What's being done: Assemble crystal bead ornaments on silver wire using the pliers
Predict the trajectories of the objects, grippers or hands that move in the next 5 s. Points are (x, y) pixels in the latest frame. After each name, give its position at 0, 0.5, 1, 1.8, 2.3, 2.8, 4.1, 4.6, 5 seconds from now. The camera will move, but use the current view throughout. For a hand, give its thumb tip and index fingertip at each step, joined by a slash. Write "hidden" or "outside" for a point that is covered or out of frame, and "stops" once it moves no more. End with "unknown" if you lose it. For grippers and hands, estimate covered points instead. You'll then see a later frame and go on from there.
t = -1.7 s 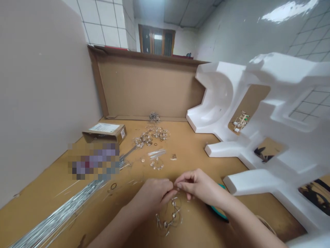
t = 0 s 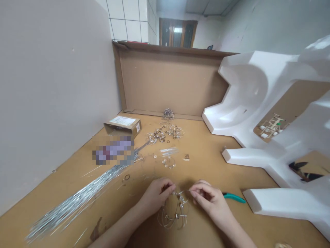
crystal bead and wire ring ornament: (174, 210) (175, 211) (173, 212) (175, 213) (175, 211) (176, 217) (183, 209) (185, 213) (184, 214)
left hand: (174, 186)/(173, 194) (175, 187)/(174, 195) (176, 188)/(175, 195) (176, 189)/(175, 196) (175, 187)/(177, 190) (178, 197)/(181, 200) (176, 186)/(176, 187) (178, 191)/(181, 193) (179, 194)/(181, 199)
right hand: (191, 192)/(190, 195) (188, 196)/(185, 199) (188, 199)/(182, 202) (189, 202)/(184, 205) (188, 196)/(188, 202) (183, 195)/(182, 198) (186, 195)/(186, 201) (187, 202)/(184, 203) (189, 203)/(186, 205)

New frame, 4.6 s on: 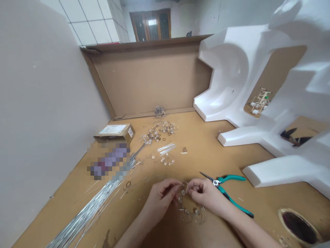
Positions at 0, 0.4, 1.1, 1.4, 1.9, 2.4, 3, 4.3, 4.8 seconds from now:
crystal bead and wire ring ornament: (190, 205) (189, 206) (189, 212) (190, 211) (191, 209) (192, 208) (193, 206) (189, 211) (187, 214)
left hand: (179, 187)/(183, 187) (180, 189)/(184, 193) (179, 196)/(183, 201) (181, 197)/(187, 199) (177, 192)/(179, 195) (178, 192)/(181, 197) (180, 188)/(179, 192) (182, 189)/(181, 196) (180, 190)/(180, 198)
right hand: (190, 193)/(188, 196) (192, 194)/(190, 197) (193, 196)/(193, 201) (193, 195)/(188, 198) (193, 193)/(189, 200) (193, 192)/(190, 198) (196, 195)/(191, 202) (190, 197)/(186, 198) (193, 191)/(188, 194)

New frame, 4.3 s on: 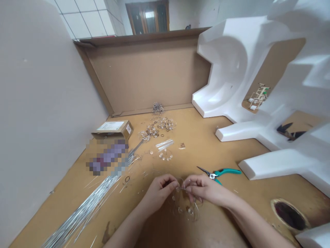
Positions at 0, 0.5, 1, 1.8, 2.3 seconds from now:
green-handled needle-nose pliers: (217, 176) (217, 176) (217, 179) (211, 189) (210, 193)
crystal bead and wire ring ornament: (186, 203) (183, 206) (185, 208) (186, 211) (187, 212)
left hand: (179, 183)/(179, 189) (177, 183)/(177, 191) (177, 186)/(177, 194) (178, 188)/(178, 196) (179, 190)/(179, 197)
right hand: (186, 190)/(183, 191) (189, 184)/(185, 187) (230, 193)/(217, 170) (235, 197)/(222, 191) (233, 199)/(221, 193)

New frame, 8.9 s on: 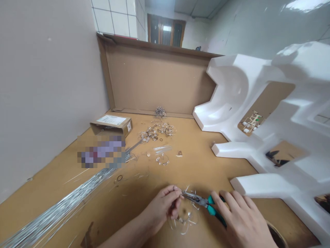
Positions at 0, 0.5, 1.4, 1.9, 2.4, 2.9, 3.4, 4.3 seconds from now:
green-handled needle-nose pliers: (208, 204) (210, 206) (207, 207) (205, 211) (205, 211) (205, 212) (205, 210) (209, 195)
crystal bead and wire ring ornament: (184, 212) (183, 212) (181, 206) (181, 205) (182, 205) (182, 207) (180, 202) (179, 203)
left hand: (182, 191)/(181, 198) (183, 192)/(182, 199) (181, 186)/(177, 198) (180, 185)/(176, 198) (180, 186)/(175, 199) (182, 187)/(175, 200) (177, 182)/(176, 192) (178, 187)/(175, 197)
right hand: (232, 213)/(213, 194) (226, 211)/(212, 197) (219, 217)/(210, 202) (219, 222)/(210, 207) (218, 224)/(209, 207) (218, 224)/(210, 210) (221, 225)/(211, 207) (189, 201)/(184, 199)

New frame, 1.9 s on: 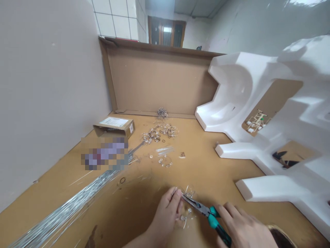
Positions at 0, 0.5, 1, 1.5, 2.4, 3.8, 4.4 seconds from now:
green-handled needle-nose pliers: (211, 215) (210, 216) (211, 217) (211, 215) (213, 199) stops
left hand: (184, 188)/(180, 202) (184, 189)/(179, 203) (186, 190)/(179, 203) (181, 185)/(180, 195) (182, 190)/(179, 200) (184, 194)/(180, 192) (181, 195)/(178, 197)
right hand: (226, 228)/(215, 211) (225, 229)/(214, 211) (225, 229)/(216, 214) (228, 230)/(217, 211) (194, 205)/(188, 203) (187, 196)/(186, 197) (187, 200)/(184, 203)

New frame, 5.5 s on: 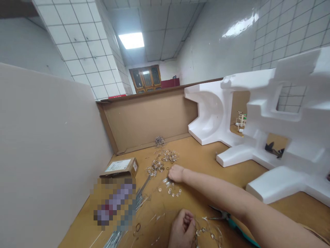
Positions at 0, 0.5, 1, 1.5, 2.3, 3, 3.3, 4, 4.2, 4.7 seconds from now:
green-handled needle-nose pliers: (229, 219) (229, 219) (229, 219) (229, 219) (229, 219) (229, 219) (229, 219) (231, 216) (231, 214) (237, 208)
short silver wire piece: hidden hidden (184, 182) (192, 192) (200, 201) (201, 203) (201, 205) (204, 213) (205, 214) (206, 215)
left hand: (196, 221)/(194, 220) (195, 221)/(194, 220) (183, 202)/(186, 197) (193, 194)/(192, 200) (199, 203)/(197, 207) (202, 204)/(201, 210) (203, 205)/(205, 214) (201, 204)/(201, 211) (202, 206)/(200, 212) (201, 209)/(201, 216)

